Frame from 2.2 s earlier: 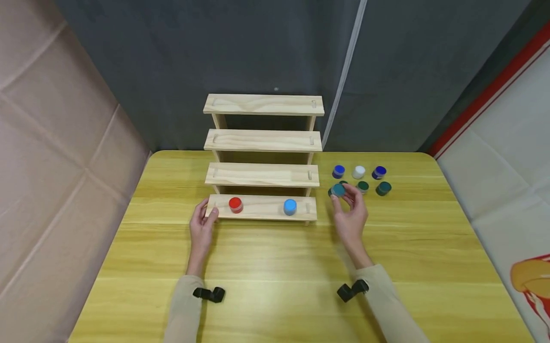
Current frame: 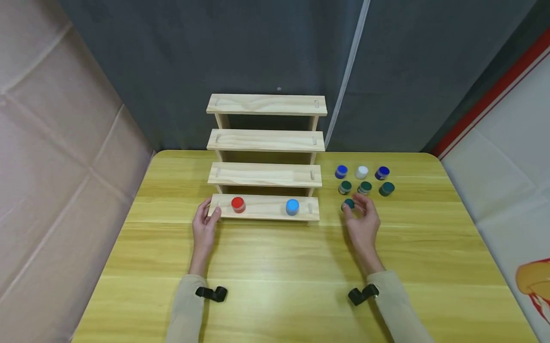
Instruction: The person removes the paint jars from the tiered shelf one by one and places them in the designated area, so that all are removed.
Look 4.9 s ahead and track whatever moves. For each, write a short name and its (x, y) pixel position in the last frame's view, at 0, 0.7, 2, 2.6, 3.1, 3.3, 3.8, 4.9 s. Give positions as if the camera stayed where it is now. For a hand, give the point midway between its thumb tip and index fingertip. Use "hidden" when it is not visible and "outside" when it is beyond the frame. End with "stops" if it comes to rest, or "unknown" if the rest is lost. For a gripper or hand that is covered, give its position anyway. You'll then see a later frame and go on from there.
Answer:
light blue paint jar: (292, 207) (292, 207) (292, 206) (298, 204) (313, 201) (320, 200) (338, 197) (369, 198)
right hand: (351, 201) (326, 203) (289, 206) (296, 204) (312, 201) (320, 200) (338, 196) (369, 198)

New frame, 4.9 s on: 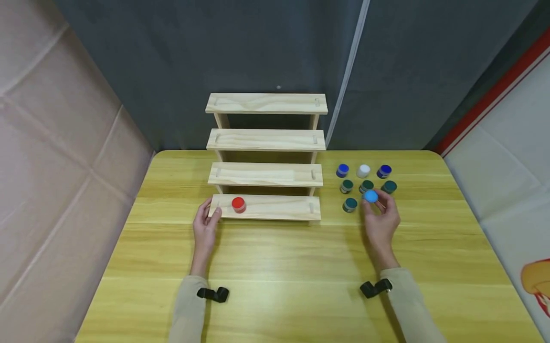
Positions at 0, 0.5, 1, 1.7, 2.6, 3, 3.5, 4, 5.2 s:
right hand: (371, 197) (372, 202) (374, 204) (378, 200) (346, 188) (317, 189) (283, 194) (255, 199) (235, 205)

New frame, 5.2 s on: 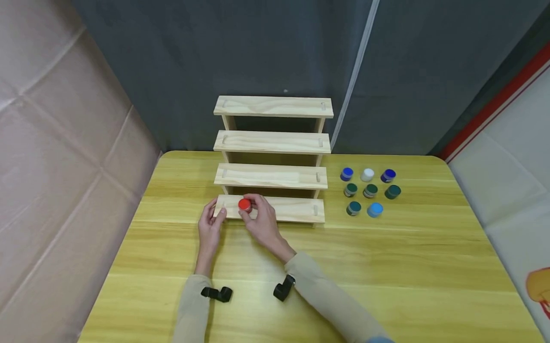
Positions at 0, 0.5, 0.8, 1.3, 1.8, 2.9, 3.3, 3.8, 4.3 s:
red paint jar: (245, 205) (255, 206) (263, 207) (278, 206) (291, 206) (335, 207) (346, 209) (366, 210) (381, 211)
right hand: (240, 205) (251, 206) (259, 208) (273, 206) (288, 205) (333, 206) (346, 208) (366, 210) (381, 209)

